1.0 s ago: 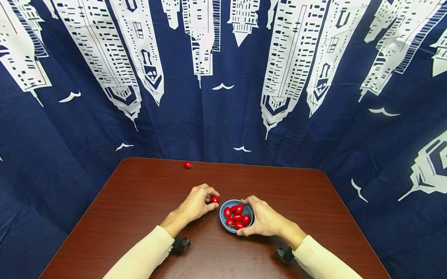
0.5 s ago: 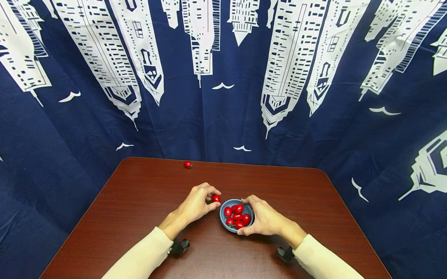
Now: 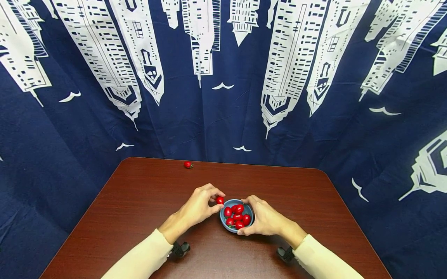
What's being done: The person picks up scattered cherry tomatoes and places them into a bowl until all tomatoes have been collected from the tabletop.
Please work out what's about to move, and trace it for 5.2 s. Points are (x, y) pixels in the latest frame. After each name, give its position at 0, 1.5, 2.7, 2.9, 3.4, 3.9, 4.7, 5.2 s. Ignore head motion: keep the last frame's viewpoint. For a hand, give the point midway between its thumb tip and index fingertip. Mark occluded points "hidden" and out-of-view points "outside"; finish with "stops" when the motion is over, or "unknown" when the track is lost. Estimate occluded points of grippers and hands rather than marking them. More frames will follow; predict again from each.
red cherry tomato: (220, 200) hidden (226, 217) stops
left hand: (229, 202) (236, 210) (216, 188) (211, 184) (200, 173) (197, 169) (197, 171) (196, 174)

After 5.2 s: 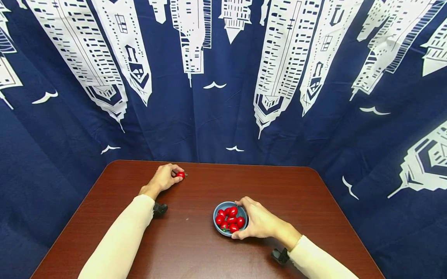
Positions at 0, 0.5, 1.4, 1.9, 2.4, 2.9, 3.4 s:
red cherry tomato: (180, 175) (180, 176) (190, 178) (195, 181) (201, 189) (211, 197) (220, 202)
left hand: (188, 176) (187, 177) (197, 178) (202, 181) (209, 189) (219, 197) (227, 203)

